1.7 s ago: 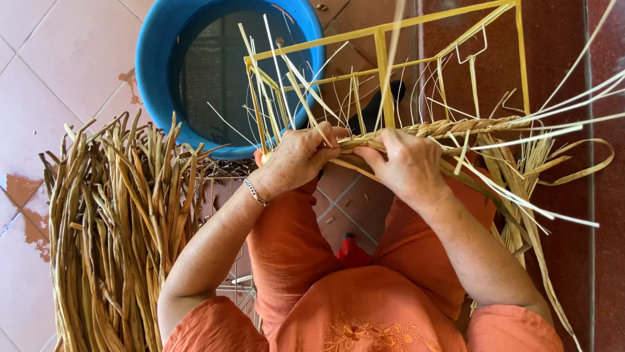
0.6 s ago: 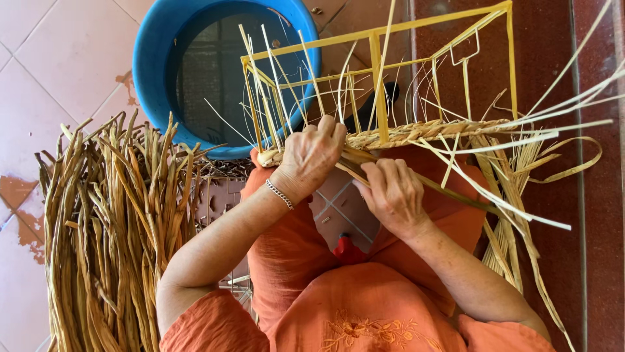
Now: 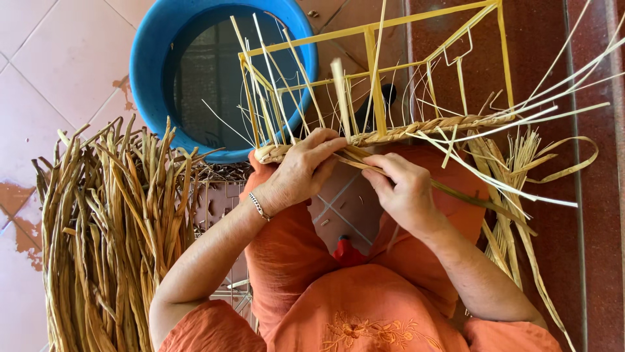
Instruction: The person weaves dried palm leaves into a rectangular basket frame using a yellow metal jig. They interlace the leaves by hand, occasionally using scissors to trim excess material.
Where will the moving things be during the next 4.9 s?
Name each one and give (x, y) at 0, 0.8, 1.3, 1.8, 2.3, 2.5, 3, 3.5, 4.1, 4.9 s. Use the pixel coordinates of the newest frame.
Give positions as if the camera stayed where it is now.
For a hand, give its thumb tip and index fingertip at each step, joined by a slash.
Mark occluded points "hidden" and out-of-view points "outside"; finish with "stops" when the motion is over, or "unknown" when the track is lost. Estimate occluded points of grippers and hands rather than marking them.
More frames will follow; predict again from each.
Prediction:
yellow metal basket frame with woven leaves: (376, 90) (372, 98) (368, 95) (376, 93) (371, 96) (373, 95) (373, 85) (355, 77) (362, 82) (374, 84)
long dried palm leaf strand: hidden hidden hidden hidden hidden hidden (517, 270) (514, 226) outside (428, 194)
left hand: (333, 162)/(348, 139) (341, 162)/(344, 144) (341, 159)/(330, 155) (345, 146)/(339, 132) (340, 150)/(336, 147) (345, 135)/(340, 133) (344, 134)/(347, 126) (325, 135)/(325, 123) (332, 145)/(333, 131) (336, 163)/(337, 159)
right hand: (365, 172)/(366, 160) (362, 153)/(367, 146) (365, 151)/(372, 149) (399, 162)/(403, 148) (356, 148)/(375, 151) (368, 171)/(376, 167) (490, 186)/(491, 183) (512, 151)/(521, 154) outside (356, 155)/(367, 153)

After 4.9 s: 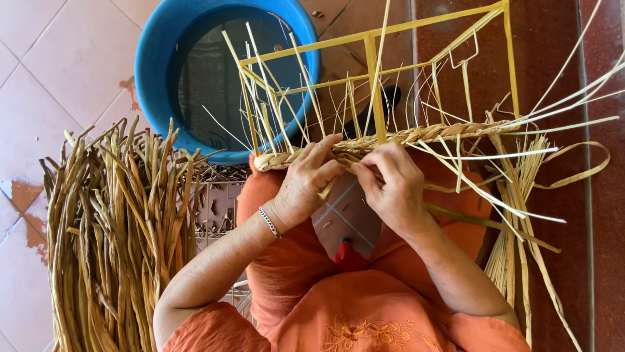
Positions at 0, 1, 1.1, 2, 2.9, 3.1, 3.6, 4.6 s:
yellow metal basket frame with woven leaves: (377, 95) (379, 97) (376, 98) (373, 104) (377, 105) (378, 104) (372, 101) (355, 101)
long dried palm leaf strand: (430, 208) (432, 180) (464, 185) (489, 133) (493, 172) (492, 175) (485, 178) (463, 133)
left hand: (336, 174)/(337, 169) (350, 145)/(355, 131) (353, 152)/(363, 139) (362, 167)/(368, 143) (357, 140)/(350, 135) (361, 136)/(356, 115) (357, 149)/(372, 124) (355, 131)/(347, 134)
right hand: (356, 166)/(368, 165) (379, 192)/(388, 178) (391, 185)/(400, 174) (414, 146)/(443, 135) (381, 160)/(389, 155) (388, 178)/(398, 166) (405, 187)/(396, 162) (361, 109)/(358, 91)

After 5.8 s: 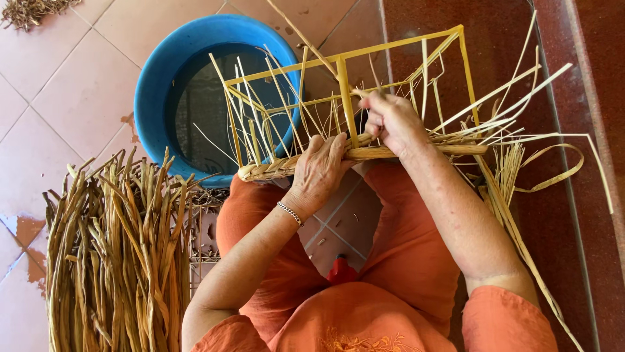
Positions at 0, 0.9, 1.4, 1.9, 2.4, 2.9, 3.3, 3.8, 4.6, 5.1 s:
yellow metal basket frame with woven leaves: (349, 110) (347, 110) (324, 106) (343, 106) (346, 121) (343, 120) (345, 122) (348, 126) (345, 119) (335, 122)
long dried palm leaf strand: (439, 151) (418, 167) (406, 177) (406, 177) (406, 177) (422, 198) (437, 182) (415, 214) (435, 282) (417, 244)
left hand: (351, 165)/(344, 133) (340, 158)/(346, 150) (284, 166)/(277, 145) (241, 161)/(238, 152) (249, 164)/(228, 150) (348, 182)/(362, 159) (350, 171)/(350, 161) (361, 175)/(367, 160) (358, 174)/(366, 163) (353, 168)/(355, 158)
right hand: (375, 93)/(367, 96) (368, 197)/(366, 182) (450, 129)/(446, 136) (480, 129)/(473, 133) (468, 154)/(468, 155) (469, 157)/(470, 155) (486, 174)/(485, 176) (401, 209)/(415, 201) (476, 336)/(467, 311) (382, 191)/(376, 181)

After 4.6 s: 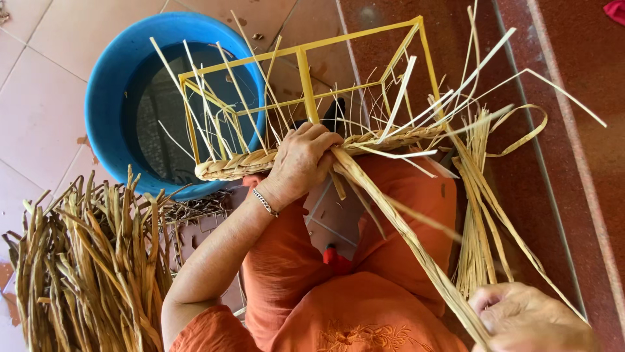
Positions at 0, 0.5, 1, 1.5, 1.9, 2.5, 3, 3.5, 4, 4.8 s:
yellow metal basket frame with woven leaves: (312, 104) (303, 109) (299, 110) (301, 111) (302, 109) (308, 111) (303, 110) (306, 111) (301, 112) (297, 110)
long dried palm leaf strand: (415, 244) (395, 213) (414, 170) (415, 67) (451, 105) (427, 170) hidden hidden hidden hidden
left hand: (334, 157)/(339, 145) (328, 152)/(329, 142) (324, 151)/(321, 139) (325, 147)/(323, 134) (334, 150)/(328, 145) (341, 135)/(327, 132) (338, 143)/(342, 133) (341, 158)/(341, 145) (323, 136)/(318, 129) (316, 130)/(314, 121)
right hand: (464, 294)/(454, 271) (360, 170)/(352, 161) (335, 156)/(335, 142) (335, 159)/(330, 157) (345, 134)/(349, 131) (377, 169)/(376, 155) (356, 170)/(354, 152) (386, 151)/(370, 137) (359, 164)/(354, 152) (355, 156)/(356, 146)

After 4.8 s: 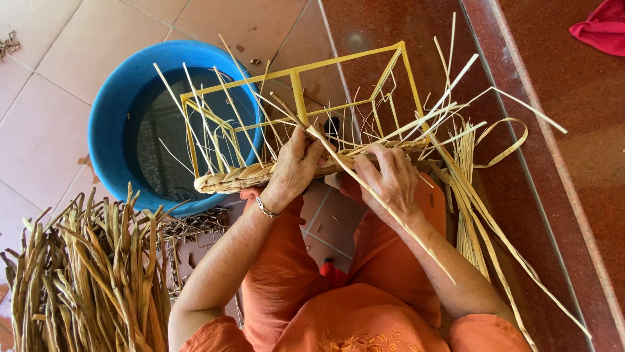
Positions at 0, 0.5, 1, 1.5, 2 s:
yellow metal basket frame with woven leaves: (303, 121) (305, 123) (302, 123) (305, 123) (324, 114)
left hand: (321, 140)/(318, 132) (332, 144)/(328, 138) (343, 160)/(344, 147) (346, 151)/(336, 147) (354, 136)/(349, 131)
right hand: (358, 166)/(359, 155) (347, 167)/(346, 155) (352, 157)/(353, 148) (356, 154)/(362, 152) (370, 190)/(392, 161)

